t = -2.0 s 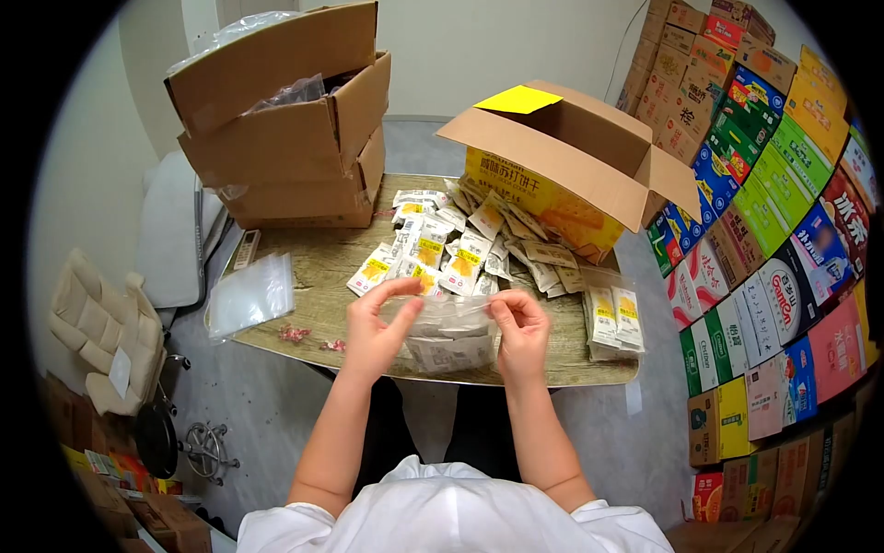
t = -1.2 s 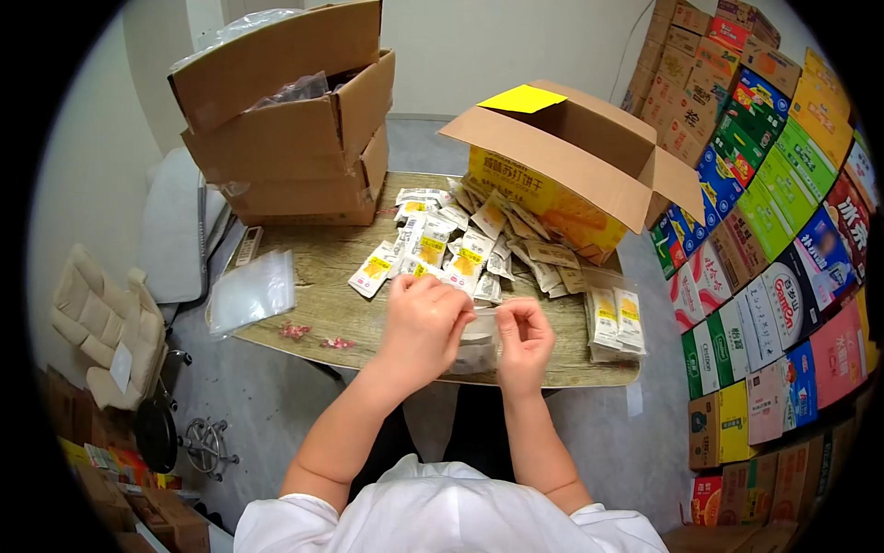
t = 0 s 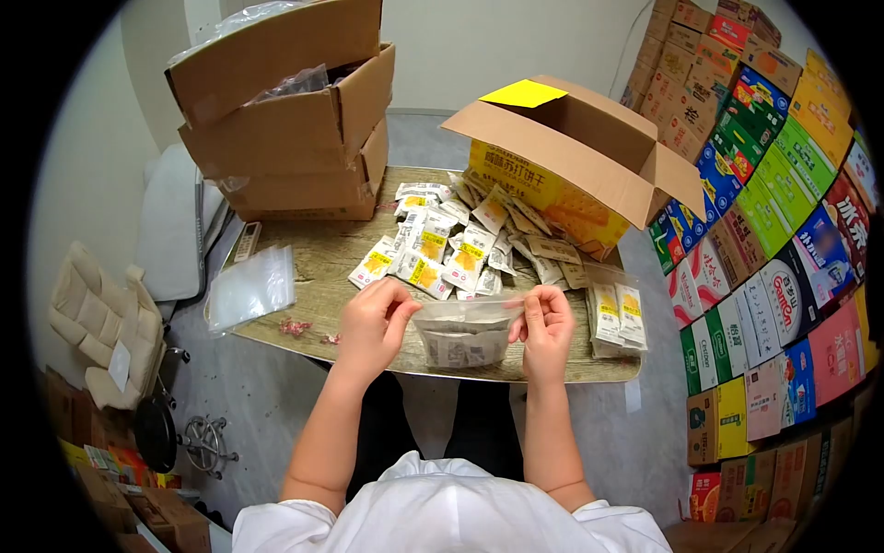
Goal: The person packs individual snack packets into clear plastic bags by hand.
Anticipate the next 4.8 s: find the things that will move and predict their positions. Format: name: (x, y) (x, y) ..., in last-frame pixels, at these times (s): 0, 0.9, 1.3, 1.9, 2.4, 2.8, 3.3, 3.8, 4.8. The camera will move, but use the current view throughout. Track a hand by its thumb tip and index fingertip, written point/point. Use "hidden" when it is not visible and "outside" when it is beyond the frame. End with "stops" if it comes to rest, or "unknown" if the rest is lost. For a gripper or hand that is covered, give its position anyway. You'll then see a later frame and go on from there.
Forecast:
clear zip bag of snack packets: (466, 335) (463, 346) (463, 343) (466, 347) (461, 344) (457, 340) (463, 293) (597, 289) (410, 307)
left hand: (417, 307)/(403, 306) (448, 322)/(448, 321) (428, 315)/(435, 317) (459, 322)/(455, 306) (409, 315)/(405, 315) (452, 360)/(449, 320) (468, 348)/(454, 310) (425, 349)/(430, 338) (379, 334)/(375, 315)
right hand: (529, 295)/(527, 299) (487, 320)/(492, 318) (526, 312)/(531, 313) (492, 322)/(493, 319) (516, 309)/(517, 315) (517, 307)/(513, 313) (457, 347)/(469, 301) (612, 304)/(634, 280) (427, 313)/(435, 284)

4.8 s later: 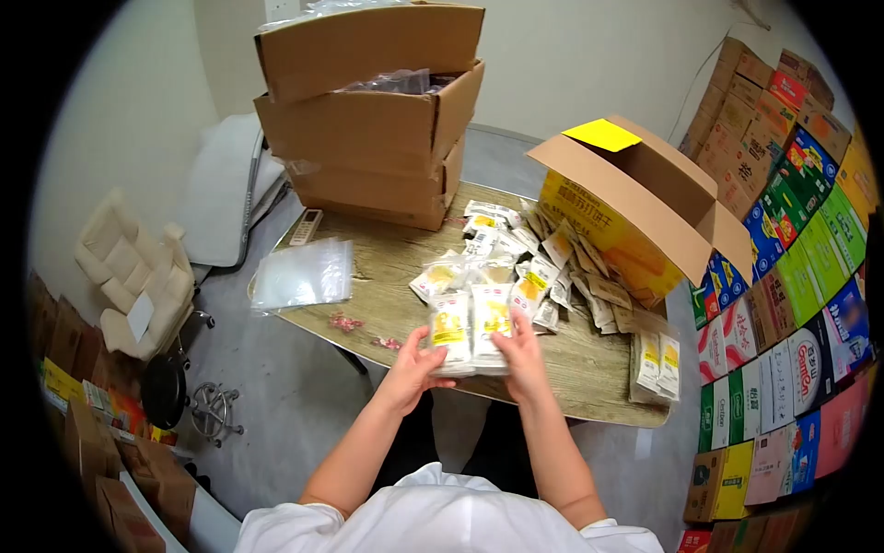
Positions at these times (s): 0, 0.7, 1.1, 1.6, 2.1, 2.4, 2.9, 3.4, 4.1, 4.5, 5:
clear zip bag of snack packets: (470, 325) (393, 247) stops
clear zip bag: (303, 275) (303, 275) (300, 277) (302, 278) (303, 276) (309, 278) (418, 338) (418, 340) (424, 344) (414, 342) (416, 343)
left hand: (442, 348)/(438, 328) (360, 221)/(343, 209) (343, 285)/(327, 272) (336, 276)/(329, 281) (326, 275)/(322, 277) (341, 276)/(338, 283) (450, 344)/(444, 349) (464, 352)/(453, 358) (444, 344)/(439, 352) (444, 336)/(440, 347) (451, 339)/(445, 351)
right hand: (491, 335)/(501, 308) (460, 348)/(455, 340) (480, 358)/(473, 351) (499, 367)/(489, 361) (501, 370)/(492, 363) (491, 364)/(484, 359) (469, 340)/(461, 347) (473, 348)/(474, 350) (480, 353)/(477, 345) (500, 304)/(507, 291) (506, 303)/(517, 298)

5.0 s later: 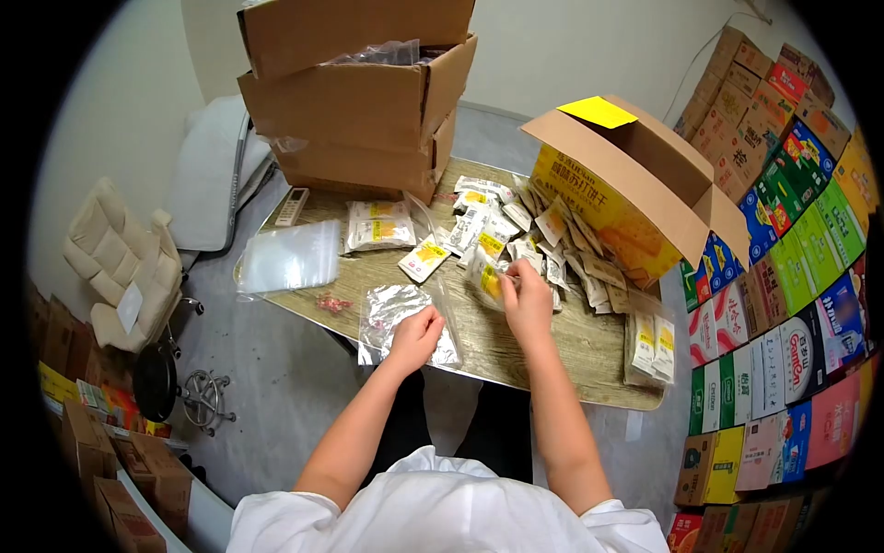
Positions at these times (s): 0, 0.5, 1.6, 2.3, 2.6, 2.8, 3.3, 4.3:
clear zip bag: (406, 324) (412, 324) (423, 331) stops
white and yellow snack packet: (488, 279) (492, 326) (439, 325) (422, 311) stops
white and yellow snack packet: (535, 267) (535, 267) (535, 267) (535, 284) (538, 284) (537, 283) (554, 313) (523, 342)
left hand: (442, 318)/(436, 331) (455, 318)/(447, 322) (477, 329)/(476, 339) (467, 322)/(465, 334) (466, 325)/(464, 336) (465, 326)/(462, 338) (464, 326)/(462, 338) (472, 327)/(467, 336)
right hand: (499, 281)/(511, 276) (508, 326)/(517, 326) (481, 343)/(472, 337) (529, 296)/(531, 284) (491, 297)/(523, 261) (495, 302)/(525, 266) (558, 338)/(558, 329) (506, 354)/(500, 345)

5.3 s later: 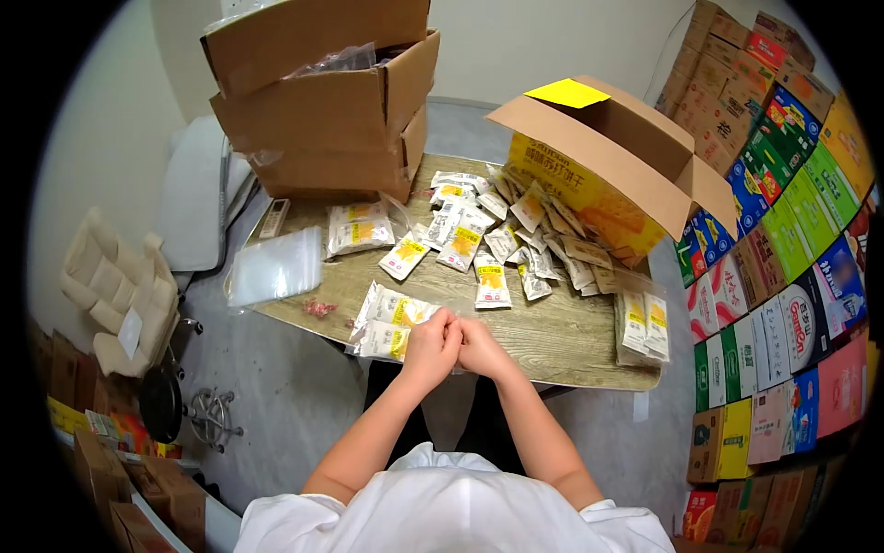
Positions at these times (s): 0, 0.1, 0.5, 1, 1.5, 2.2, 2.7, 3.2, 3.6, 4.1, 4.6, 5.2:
white and yellow snack packet: (490, 282) (490, 282) (490, 282) (486, 280) (511, 308) (507, 308) (512, 316) (519, 315) (494, 324) (468, 323) (419, 327) (394, 337)
left hand: (456, 323)/(452, 327) (452, 319)/(449, 325) (444, 309)/(446, 319) (444, 316)/(445, 324) (436, 308)/(433, 312) (437, 310)/(434, 315) (440, 313)/(437, 316) (441, 312)/(439, 314) (447, 312)/(444, 320) (466, 334)/(459, 335) (470, 336)/(463, 338) (473, 330)/(466, 331)
right hand: (449, 341)/(444, 336) (444, 339)/(437, 335) (463, 297)/(463, 287) (502, 311)/(499, 297) (475, 332)/(495, 296) (518, 331)/(541, 311) (524, 343)/(534, 327) (538, 329)/(538, 319) (512, 335)/(512, 321) (479, 333)/(474, 321) (458, 345)/(454, 348) (451, 326)/(448, 330)

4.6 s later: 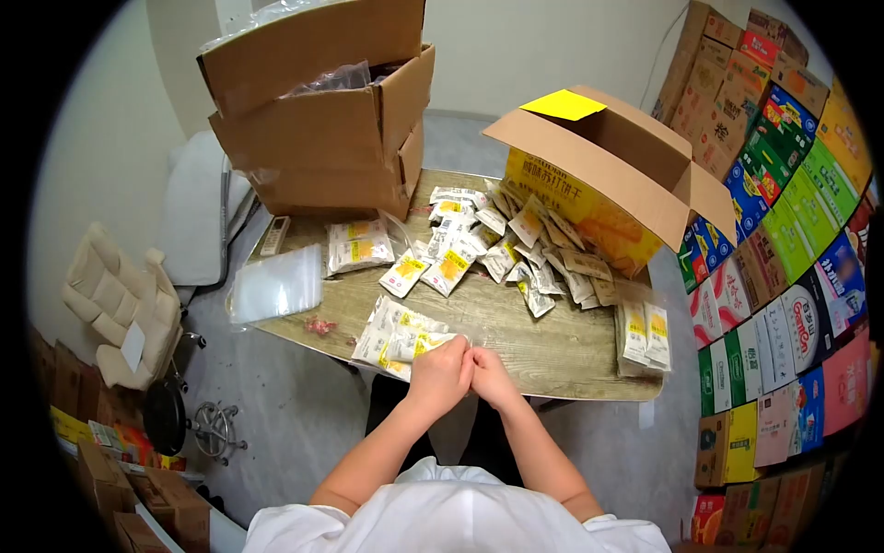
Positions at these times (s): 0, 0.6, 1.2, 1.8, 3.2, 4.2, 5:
white and yellow snack packet: (418, 346) (395, 356) (390, 351) (391, 352) (391, 354) hidden hidden
white and yellow snack packet: (452, 264) (452, 264) (450, 265) (513, 257) (416, 325) (422, 332) (414, 326)
left hand: (470, 353)/(463, 355) (472, 347)/(466, 348) (443, 323)/(441, 321) (446, 332)/(446, 329) (472, 341)/(466, 343) (408, 347)/(386, 315) (408, 369)/(428, 342)
right hand: (459, 362)/(455, 364) (451, 343)/(448, 346) (464, 277)/(464, 265) (513, 273)/(520, 258) (460, 350)/(455, 343) (448, 361)/(449, 357) (476, 357)/(471, 350)

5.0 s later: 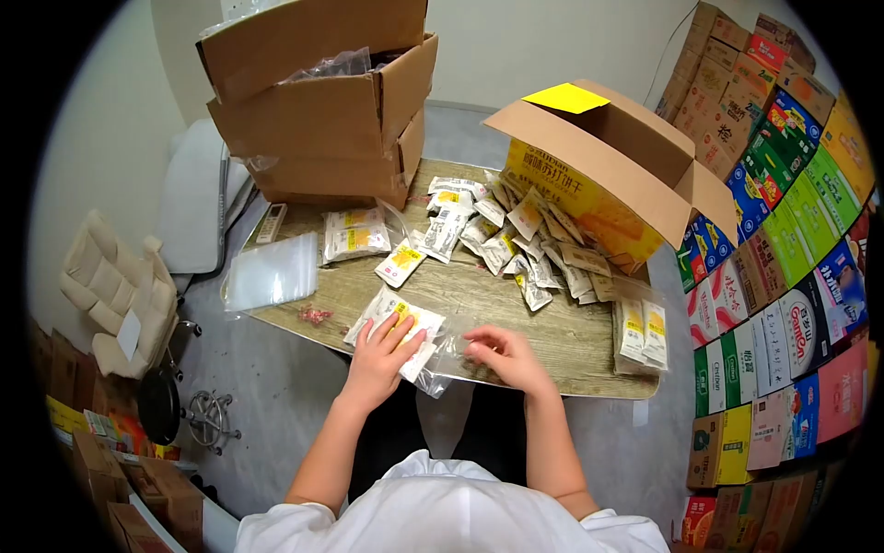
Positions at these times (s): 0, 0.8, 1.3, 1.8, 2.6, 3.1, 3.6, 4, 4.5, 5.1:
clear zip bag: (403, 337) (465, 371) (476, 355) (473, 356) (477, 358) (466, 362) (482, 380) (474, 377) (474, 363) (489, 361)
left hand: (402, 360)/(422, 333) (419, 344)/(447, 335) (415, 350)/(453, 332) (410, 327)/(445, 328) (415, 326)/(443, 334) (403, 325)/(429, 330) (475, 359)/(474, 350) (457, 356)/(450, 355) (415, 340)/(410, 338) (436, 355)/(426, 336)
right hand: (471, 350)/(466, 342) (510, 312)/(499, 309) (527, 316)/(520, 320) (534, 319)/(531, 321) (552, 318)/(545, 316) (522, 326)/(519, 332) (489, 349)/(496, 350) (497, 346)/(504, 351) (523, 331)/(525, 340) (552, 316)/(543, 321)

